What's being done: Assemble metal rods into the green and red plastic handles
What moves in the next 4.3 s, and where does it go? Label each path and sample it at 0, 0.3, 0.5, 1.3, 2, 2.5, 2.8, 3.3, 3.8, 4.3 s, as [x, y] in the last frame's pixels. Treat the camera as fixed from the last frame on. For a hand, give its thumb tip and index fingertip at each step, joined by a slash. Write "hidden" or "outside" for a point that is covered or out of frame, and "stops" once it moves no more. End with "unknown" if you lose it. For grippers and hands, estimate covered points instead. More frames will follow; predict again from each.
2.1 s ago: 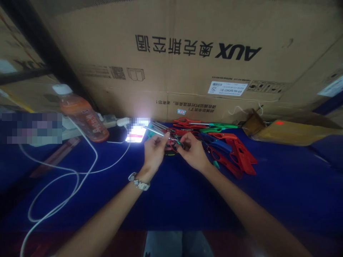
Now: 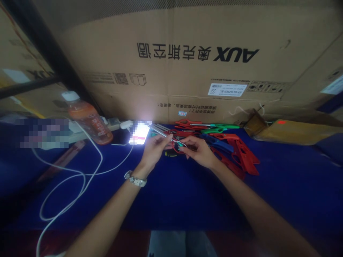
red plastic clip handle with bent wire and green fitting: [178, 146] [178, 146] [178, 145] [176, 145] [176, 145] [177, 146] [183, 150] [181, 147] [183, 149] [183, 156]
silver metal rod: [161, 133] [159, 132] [156, 133] [157, 134] [159, 134] [159, 134] [158, 130] [159, 127] [161, 128] [165, 126]
right hand: [180, 149]/[181, 147] [179, 147]/[181, 144] [180, 145]/[181, 142] [181, 144]/[178, 143] [180, 144]/[179, 146] [179, 143]/[182, 139] [177, 147]/[178, 148] [177, 149]/[180, 153] [180, 148]/[181, 154] [176, 150]/[178, 151]

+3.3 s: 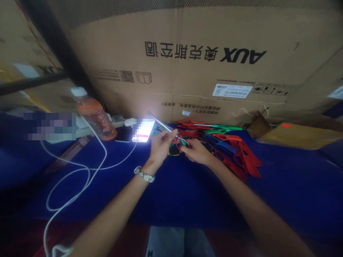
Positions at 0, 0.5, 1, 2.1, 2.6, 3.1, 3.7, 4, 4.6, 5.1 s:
red plastic clip handle with bent wire and green fitting: [184, 146] [185, 148] [185, 155] [188, 153] [184, 148] [183, 147] [181, 144] [181, 144] [180, 145] [178, 143]
silver metal rod: [163, 125] [164, 126] [168, 124] [193, 114] [193, 113] [191, 114] [190, 115] [189, 115] [192, 115] [186, 129]
left hand: [179, 130]/[176, 137] [181, 132]/[178, 140] [180, 131]/[176, 137] [181, 137]/[181, 141] [181, 135]/[187, 137] [180, 136]/[184, 135] [179, 136]/[182, 137] [177, 137]/[181, 137] [178, 137]/[183, 140] [175, 133]/[178, 139]
right hand: [179, 148]/[182, 152] [183, 147]/[183, 152] [179, 149]/[180, 150] [188, 140]/[184, 139] [183, 138]/[180, 135] unknown

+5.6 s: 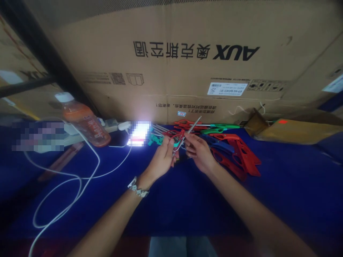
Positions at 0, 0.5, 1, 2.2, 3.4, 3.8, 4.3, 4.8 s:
silver metal rod: [192, 128] [211, 125] [213, 123] [192, 112] hidden hidden hidden hidden
left hand: [175, 140]/[175, 146] [175, 139]/[175, 147] [175, 142]/[174, 147] [181, 144]/[179, 150] [176, 142]/[173, 146] [179, 151]/[179, 142] [178, 143]/[179, 146] [176, 141]/[179, 141]
right hand: [184, 134]/[188, 141] [189, 132]/[192, 136] [188, 132]/[194, 135] [190, 116]/[184, 128] [176, 141]/[179, 145] [181, 137]/[182, 140] [184, 135]/[197, 128] [182, 136]/[178, 135]

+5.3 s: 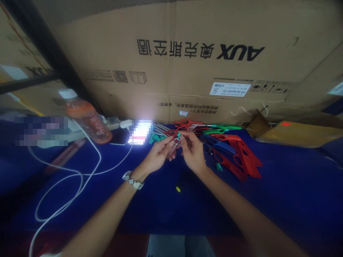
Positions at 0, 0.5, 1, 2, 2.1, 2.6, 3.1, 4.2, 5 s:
left hand: [177, 142]/[181, 141] [177, 141]/[182, 139] [174, 136]/[175, 142] [170, 137]/[169, 142] [170, 138]/[169, 143] [172, 140]/[171, 145] [169, 139]/[167, 143] stops
right hand: [180, 136]/[177, 134] [179, 136]/[176, 133] [175, 140]/[171, 137] [175, 140]/[180, 131] [174, 140]/[180, 131] [177, 143]/[183, 126] [174, 141]/[176, 140] [171, 140]/[168, 140] [171, 140]/[170, 141]

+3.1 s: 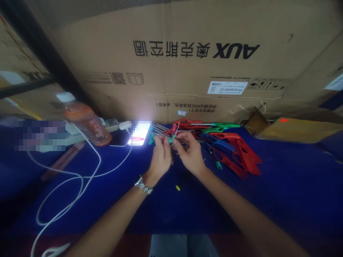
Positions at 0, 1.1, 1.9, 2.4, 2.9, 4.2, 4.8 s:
left hand: [168, 139]/[167, 144] [169, 138]/[167, 143] [168, 138]/[167, 143] [168, 140]/[167, 144] [169, 135]/[169, 140] [182, 146]/[183, 142] [178, 143]/[180, 134]
right hand: [173, 141]/[175, 140] [170, 140]/[168, 140] [170, 140]/[169, 141] [170, 136]/[169, 143] [176, 135]/[174, 139] [179, 135]/[185, 136] [181, 132]/[182, 135]

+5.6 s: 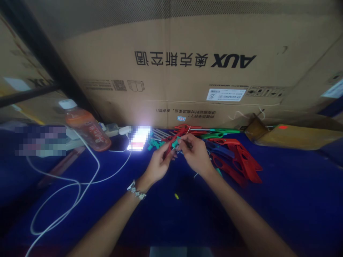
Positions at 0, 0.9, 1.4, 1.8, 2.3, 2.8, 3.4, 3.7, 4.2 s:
red plastic clip handle with bent wire and green fitting: [172, 147] [171, 148] [170, 153] [171, 153] [171, 153] [168, 152] [161, 152] [156, 150] [157, 150]
left hand: [176, 151]/[179, 143] [177, 150]/[178, 145] [171, 147]/[176, 153] [171, 141]/[175, 149] [171, 141]/[175, 153] [170, 140]/[171, 152] [164, 138]/[166, 151] [158, 137]/[160, 147] [159, 138]/[161, 153]
right hand: [178, 140]/[178, 144] [176, 140]/[181, 146] [174, 144]/[184, 146] [176, 145]/[181, 145] [173, 143]/[176, 149] [185, 144]/[187, 140] [181, 147]/[177, 144] [167, 136]/[165, 140] [179, 136]/[179, 135]

